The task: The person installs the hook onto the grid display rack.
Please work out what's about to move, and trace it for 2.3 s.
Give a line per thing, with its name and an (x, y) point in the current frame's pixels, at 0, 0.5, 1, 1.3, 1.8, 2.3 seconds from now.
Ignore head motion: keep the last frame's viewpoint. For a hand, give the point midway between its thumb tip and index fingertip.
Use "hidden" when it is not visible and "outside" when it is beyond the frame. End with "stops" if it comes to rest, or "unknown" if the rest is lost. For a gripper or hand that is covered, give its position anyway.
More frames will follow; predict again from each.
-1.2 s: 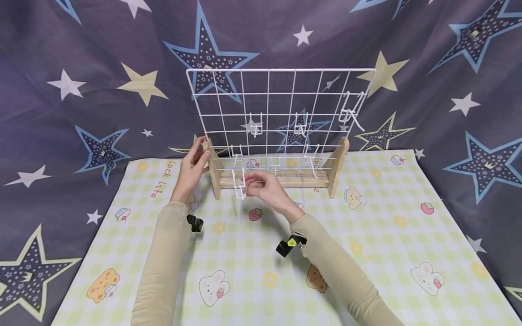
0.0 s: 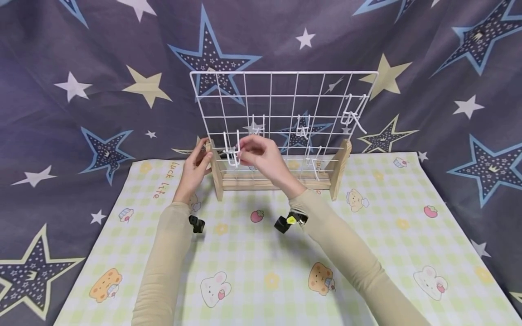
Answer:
white wire hook: (232, 150) (216, 139) (209, 116) (211, 106) (213, 110) (212, 115)
right hand: (232, 152) (217, 138) (210, 115) (212, 107) (214, 112) (218, 122)

